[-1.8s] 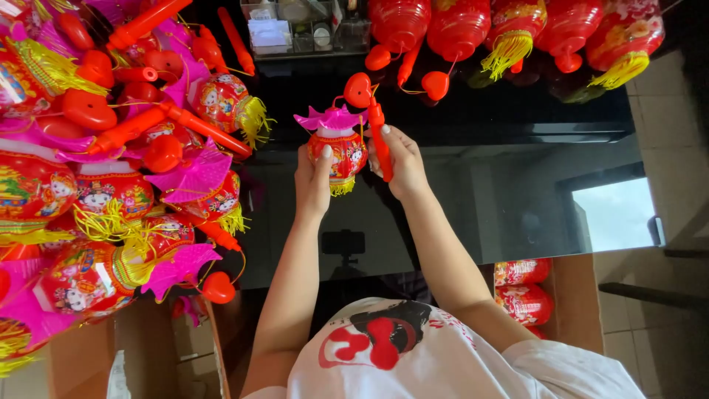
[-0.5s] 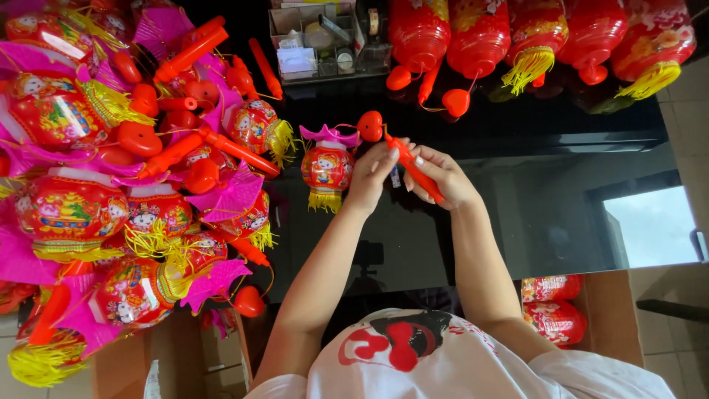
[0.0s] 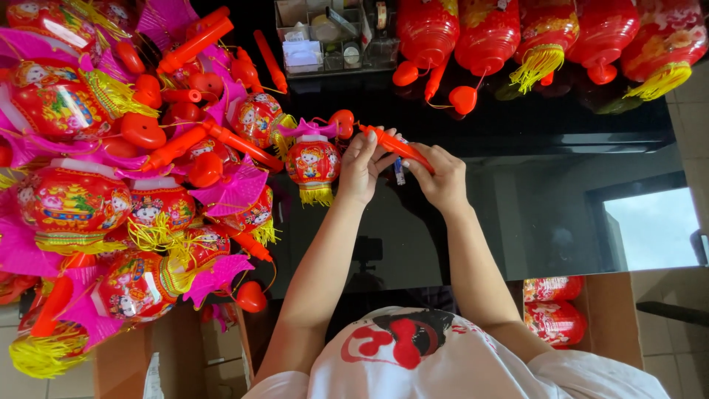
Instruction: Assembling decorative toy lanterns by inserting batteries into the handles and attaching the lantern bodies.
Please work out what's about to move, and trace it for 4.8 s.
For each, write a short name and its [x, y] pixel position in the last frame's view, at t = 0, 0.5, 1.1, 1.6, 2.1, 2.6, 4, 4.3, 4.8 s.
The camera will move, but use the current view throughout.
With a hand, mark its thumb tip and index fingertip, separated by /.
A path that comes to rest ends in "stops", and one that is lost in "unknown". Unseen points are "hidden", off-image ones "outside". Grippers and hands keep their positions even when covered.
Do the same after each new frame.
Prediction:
red tube lantern handle: [401, 150] [401, 151] [401, 152] [399, 153] [403, 158] [401, 161] [388, 155] [372, 159] [382, 162]
left hand: [373, 133]/[381, 129] [367, 134]/[376, 130] [364, 133]/[375, 131] [365, 134]/[376, 133] [372, 136]/[385, 136] [370, 136]/[382, 137] [381, 144]/[374, 145] [372, 143]/[364, 145] [370, 142]/[378, 150]
right hand: [405, 160]/[411, 148] [407, 160]/[418, 158] [417, 159]/[414, 164] [412, 161]/[417, 167] [405, 164]/[414, 149] [402, 168]/[412, 172] [384, 173]/[391, 156] [403, 158]/[411, 155] [405, 162]/[402, 149]

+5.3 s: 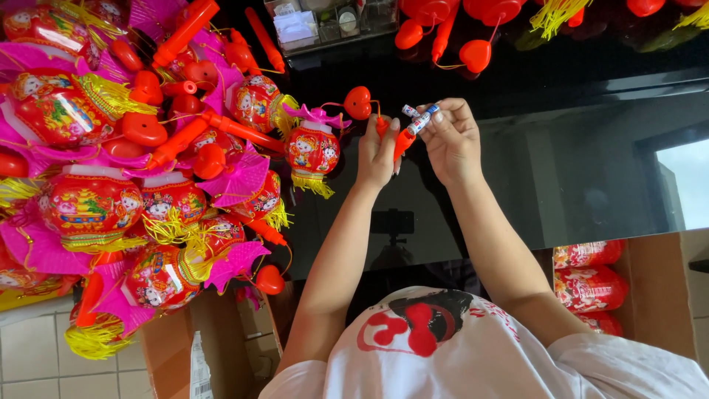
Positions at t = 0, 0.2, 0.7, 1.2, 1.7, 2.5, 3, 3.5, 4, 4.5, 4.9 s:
red tube lantern handle: [401, 145] [402, 145] [406, 144] [409, 144] [393, 137] [400, 140] [397, 140] [405, 130] [402, 136] [404, 130] [406, 130]
blue and white AA battery: [423, 120] [436, 118] [435, 128] [439, 130] hidden hidden hidden hidden hidden hidden hidden
left hand: [395, 123]/[397, 134] [395, 123]/[399, 134] [398, 123]/[399, 135] [404, 124]/[401, 137] [385, 114]/[390, 126] [393, 118]/[396, 132] [390, 117]/[395, 130] [384, 110]/[391, 105] [371, 110]/[382, 102] [382, 111]/[385, 101] [387, 113]/[389, 100]
right hand: [436, 113]/[440, 106] [450, 108]/[448, 99] [419, 131]/[427, 118] [418, 135]/[423, 130] [417, 116]/[428, 98] [424, 118]/[430, 86] [405, 134]/[397, 124] [410, 116]/[407, 102] [390, 136]/[392, 118] [391, 130]/[396, 117] [397, 132]/[404, 119]

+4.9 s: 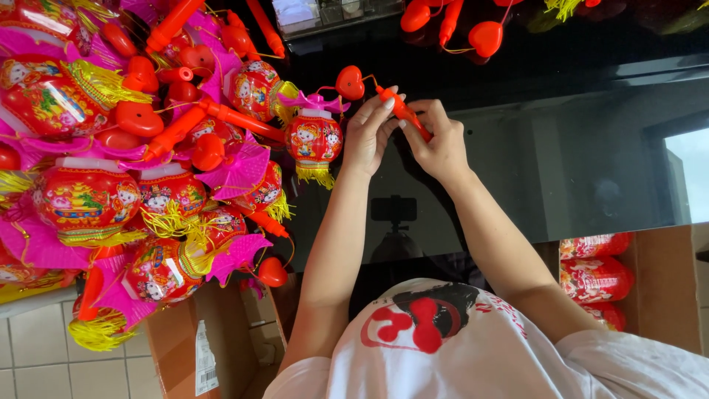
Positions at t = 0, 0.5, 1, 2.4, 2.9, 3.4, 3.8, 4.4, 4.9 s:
red tube lantern handle: [412, 120] [412, 135] [411, 135] [405, 134] [406, 140] [405, 135] [406, 129] stops
left hand: [393, 101]/[395, 88] [391, 99]/[393, 80] [388, 99]/[395, 84] [380, 103]/[390, 86] [386, 104]/[406, 90] [390, 103]/[405, 90] [390, 102]/[410, 91] [399, 106]/[416, 92] [389, 100]/[417, 90]
right hand: [404, 121]/[411, 107] [409, 119]/[409, 111] [406, 122]/[406, 118] [407, 118]/[395, 126] [413, 115]/[387, 148] [412, 112]/[395, 149] [413, 110]/[399, 149] [420, 107]/[401, 142] [420, 105]/[401, 143]

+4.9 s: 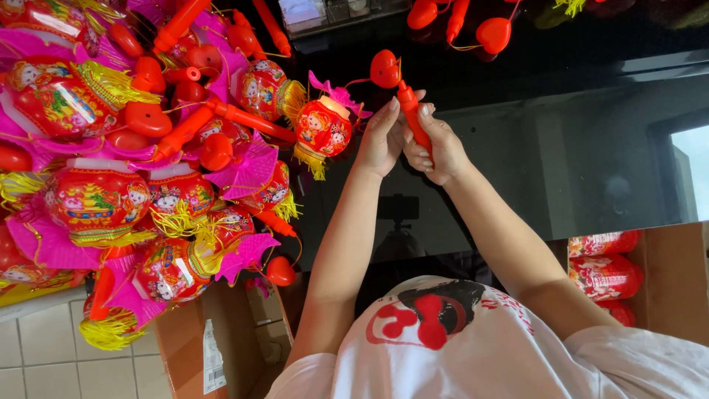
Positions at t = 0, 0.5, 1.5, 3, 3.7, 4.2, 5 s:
small red lantern with pink top and yellow tassel: [323, 127] [374, 100] [399, 110] [360, 84] stops
red tube lantern handle: [415, 123] [460, 95] [439, 123] [463, 138] [450, 131] [432, 116] [436, 115]
left hand: [395, 97]/[423, 87] [394, 111]/[370, 91] [393, 103]/[373, 96] [452, 133]/[459, 109] [433, 128]/[434, 104] [407, 113]/[409, 92] [385, 105]/[395, 91]
right hand: [426, 102]/[407, 140] [477, 83]/[445, 112] [438, 100]/[429, 135] [460, 124]/[452, 153] [456, 122]/[441, 146] [448, 116]/[443, 126] [438, 124]/[446, 106]

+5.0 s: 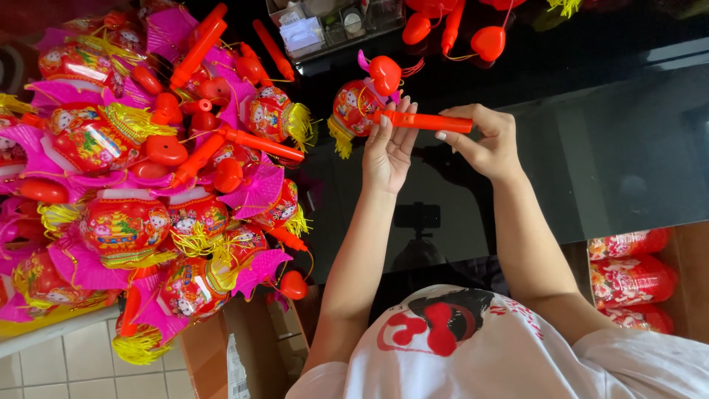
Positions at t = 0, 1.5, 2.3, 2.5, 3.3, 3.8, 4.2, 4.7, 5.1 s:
red tube lantern handle: [434, 123] [423, 143] [426, 138] [430, 107] [432, 150] [445, 89] [451, 86] [466, 106] [471, 114]
blue and white AA battery: hidden hidden hidden [402, 158] [413, 135] [426, 108] [435, 87] [434, 92] [434, 92]
blue and white AA battery: hidden [387, 119] [395, 139] [398, 137] hidden hidden hidden [406, 103] [406, 103]
left hand: [385, 118]/[393, 103] [375, 112]/[393, 102] [389, 113]/[411, 109] [390, 113]/[412, 114] [391, 120]/[418, 106] [412, 115]/[411, 102] [408, 113]/[427, 107] [415, 122]/[435, 121] [396, 124]/[407, 112]
right hand: [436, 132]/[443, 114] [439, 159]/[425, 152] [430, 135]/[431, 112] [430, 87]/[430, 70] [409, 143]/[411, 124] [436, 98]/[439, 79] [430, 94]/[451, 53] [467, 68]/[446, 78] [497, 124]/[502, 108]

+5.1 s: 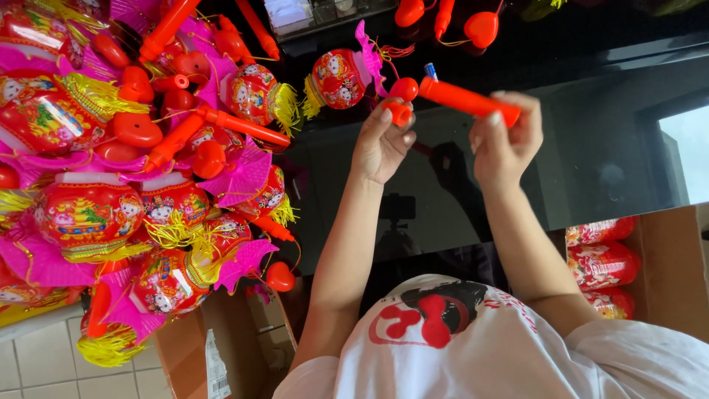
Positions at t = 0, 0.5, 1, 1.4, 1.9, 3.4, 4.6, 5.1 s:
small red lantern with pink top and yellow tassel: [339, 79] [339, 79] [339, 79] [339, 79] [339, 79] [339, 79] [391, 118] [362, 108]
red tube lantern handle: [469, 102] [427, 136] [425, 136] [425, 135] [423, 131] [430, 133] [474, 37] [480, 64]
left hand: [390, 110]/[401, 98] [381, 103]/[389, 92] [385, 104]/[389, 88] [388, 105]/[389, 89] [391, 105]/[389, 89] [406, 111]/[405, 94] [415, 162]/[353, 75] [369, 135]/[360, 89]
right hand: [494, 112]/[499, 96] [432, 156]/[441, 144] [434, 157]/[444, 140] [428, 147]/[442, 138] [434, 147]/[443, 141] [424, 141]/[437, 129] [510, 37]/[474, 20] [482, 80]/[450, 74]

